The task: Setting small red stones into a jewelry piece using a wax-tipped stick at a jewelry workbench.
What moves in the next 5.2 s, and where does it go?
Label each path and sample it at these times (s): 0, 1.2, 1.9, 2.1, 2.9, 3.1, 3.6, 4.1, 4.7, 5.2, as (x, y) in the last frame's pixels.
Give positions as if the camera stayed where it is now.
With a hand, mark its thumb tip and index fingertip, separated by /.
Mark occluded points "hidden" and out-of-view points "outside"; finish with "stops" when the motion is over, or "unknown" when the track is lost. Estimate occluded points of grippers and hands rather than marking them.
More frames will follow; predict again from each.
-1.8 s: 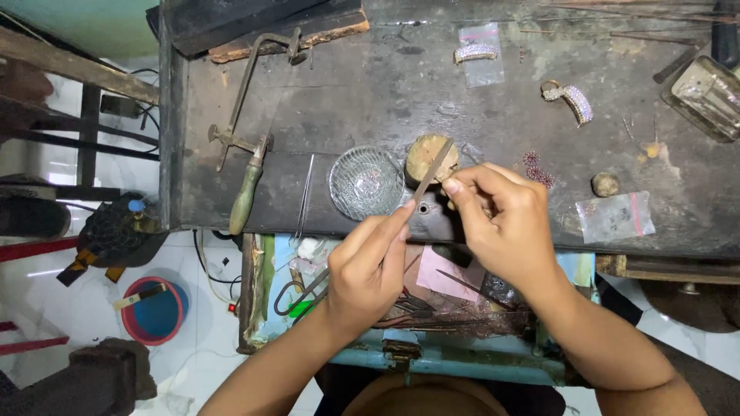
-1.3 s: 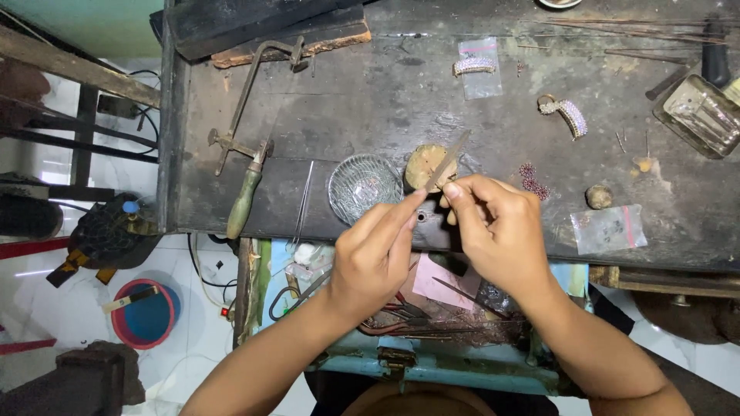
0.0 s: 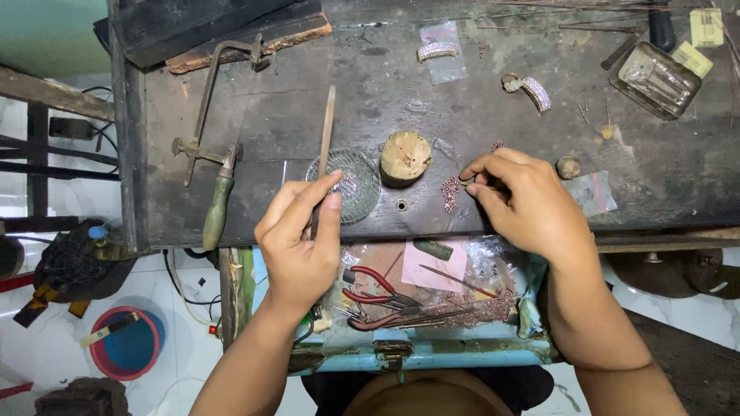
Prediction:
flat metal hand file: (325, 150) (377, 188) (370, 189) (371, 189) (388, 191) (378, 179) (385, 230) (390, 228) (395, 213) (402, 193)
short thin brass stick: (469, 183) (409, 230) (403, 230) (405, 229) (409, 236) (413, 214) (423, 182) stops
left hand: (329, 193)/(339, 174) (396, 230)/(395, 225) (389, 227)/(391, 225) (390, 226)/(390, 226) (397, 234)/(398, 231) (392, 223)/(390, 204) (365, 260)/(376, 229) (372, 261)/(381, 227) (380, 250)/(388, 216) (389, 216)/(402, 185)
right hand: (475, 188)/(468, 177) (409, 231)/(403, 233) (410, 230)/(403, 227) (409, 228)/(401, 229) (412, 228)/(414, 233) (418, 208)/(412, 214) (425, 183)/(421, 178) (430, 179)/(423, 172) (431, 181)/(422, 178) (430, 177)/(419, 182)

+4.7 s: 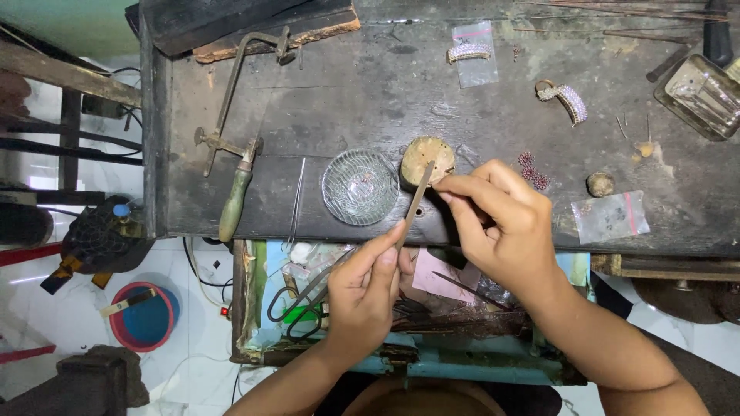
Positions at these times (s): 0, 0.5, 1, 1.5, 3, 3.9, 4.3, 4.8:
flat metal hand file: (409, 220) (418, 199) (418, 200) (411, 206) (413, 205) (421, 193) (428, 176) (403, 186)
short thin brass stick: (439, 190) (439, 190) (440, 191) (442, 188) (442, 187) (446, 187) (445, 185) (420, 230)
left hand: (391, 256)/(401, 222) (402, 222)/(418, 192) (398, 234)/(416, 207) (390, 244)/(407, 215) (395, 231)/(407, 202) (398, 231)/(416, 208) (403, 216)/(421, 193) (406, 228)/(415, 226)
right hand: (449, 190)/(440, 186) (448, 186)/(437, 190) (451, 187)/(436, 194) (449, 188)/(445, 186) (446, 189)/(453, 196) (447, 188)/(449, 199) (447, 187)/(444, 206) (425, 227)/(425, 240)

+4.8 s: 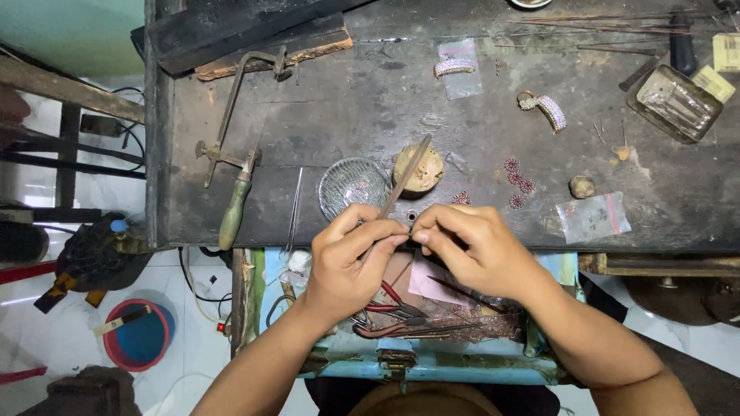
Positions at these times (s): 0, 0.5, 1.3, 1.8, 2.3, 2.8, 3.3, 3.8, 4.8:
flat metal hand file: (397, 191) (332, 170) (329, 166) (339, 169) (375, 190) (370, 183) (374, 192) (397, 235) (411, 204)
short thin brass stick: (414, 232) (485, 188) (476, 221) (475, 225) (397, 231) (391, 227) (427, 203) (432, 194) (429, 193)
left hand: (401, 230)/(410, 228) (341, 198)/(352, 179) (332, 204)/(345, 187) (343, 208)/(357, 193) (385, 231)/(388, 223) (380, 225)/(384, 222) (367, 230)/(368, 199) (379, 267)/(390, 235) (396, 241)/(405, 209)
right hand: (419, 230)/(420, 242) (492, 191)/(484, 186) (483, 227)/(476, 219) (482, 227)/(472, 221) (406, 230)/(395, 228) (399, 222)/(392, 224) (432, 201)/(428, 198) (435, 196)/(431, 189) (440, 191)/(431, 187)

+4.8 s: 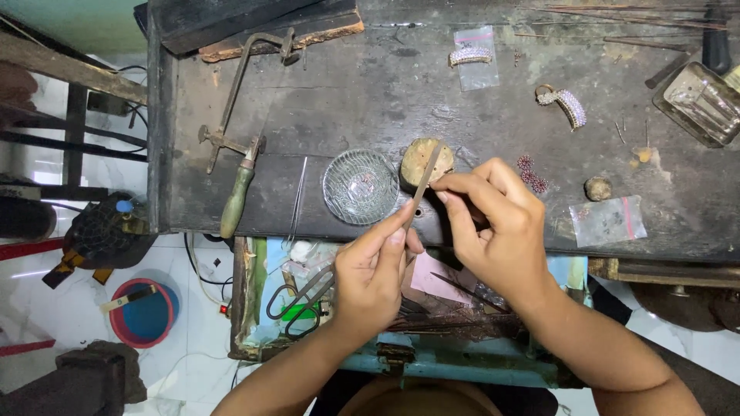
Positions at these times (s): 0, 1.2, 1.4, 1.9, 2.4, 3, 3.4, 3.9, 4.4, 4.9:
flat metal hand file: (416, 200) (417, 198) (410, 209) (410, 201) (405, 205) (415, 205) (417, 193) (419, 181) (423, 190) (403, 212)
left hand: (399, 237)/(410, 204) (401, 229)/(412, 196) (391, 247)/(401, 213) (383, 239)/(403, 208) (382, 241)/(399, 212) (397, 242)/(411, 221) (399, 229)/(413, 206) (400, 216)/(415, 193) (401, 225)/(416, 202) (382, 240)/(402, 215)
right hand: (448, 188)/(438, 183) (445, 189)/(447, 188) (444, 190)/(449, 192) (447, 185)/(447, 192) (448, 183)/(446, 191) (449, 185)/(446, 194) (445, 185)/(442, 198) stops

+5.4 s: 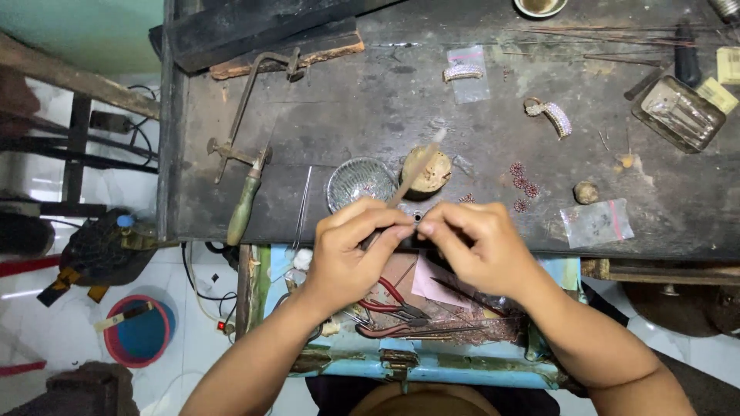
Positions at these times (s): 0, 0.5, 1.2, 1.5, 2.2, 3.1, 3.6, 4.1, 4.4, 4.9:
flat metal hand file: (404, 188) (345, 165) (348, 169) (351, 171) (395, 204) (381, 190) (382, 200) (386, 203) stops
short thin brass stick: (419, 225) (496, 184) (476, 220) (477, 222) (420, 245) (399, 232) (405, 236) stops
left hand: (408, 225)/(414, 219) (348, 199)/(354, 178) (346, 201)/(357, 186) (349, 202)/(360, 188) (404, 244)/(405, 237) (380, 226)/(393, 223) (385, 229)/(398, 227) stops
right hand: (425, 220)/(422, 238) (502, 188)/(495, 181) (483, 224)/(477, 216) (482, 225)/(476, 217) (432, 244)/(423, 242) (403, 231)/(401, 227) (411, 234)/(412, 231) stops

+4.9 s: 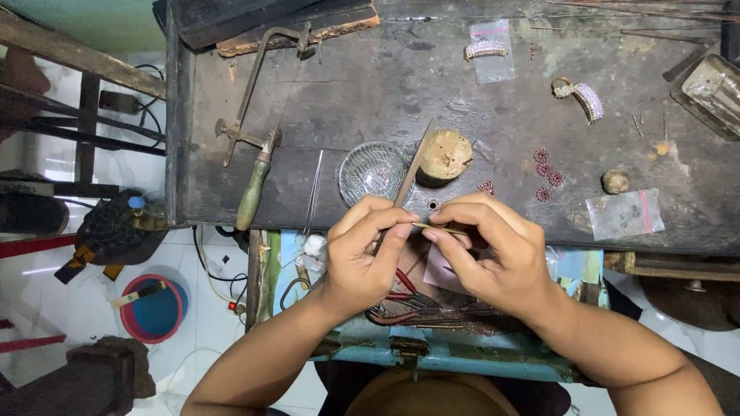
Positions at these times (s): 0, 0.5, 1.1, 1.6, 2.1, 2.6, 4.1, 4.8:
flat metal hand file: (406, 185) (408, 185) (409, 184) (410, 185) (417, 189) (393, 174) (417, 220) (435, 189)
short thin brass stick: (427, 225) (425, 227) (425, 228) (423, 229) (423, 239) (437, 230) (454, 179) (457, 178)
left hand: (405, 218)/(419, 216) (406, 220)/(420, 218) (407, 222)/(419, 221) (411, 225)/(415, 223) (413, 233)/(417, 236) (384, 219)/(394, 197) (395, 253)/(408, 219) (418, 224)/(429, 189)
right hand: (431, 223)/(433, 220) (430, 223)/(431, 219) (428, 222)/(431, 221) (427, 226)/(425, 228) (428, 234)/(425, 241) (440, 225)/(433, 228) (457, 179)/(457, 174) (460, 175)/(459, 171)

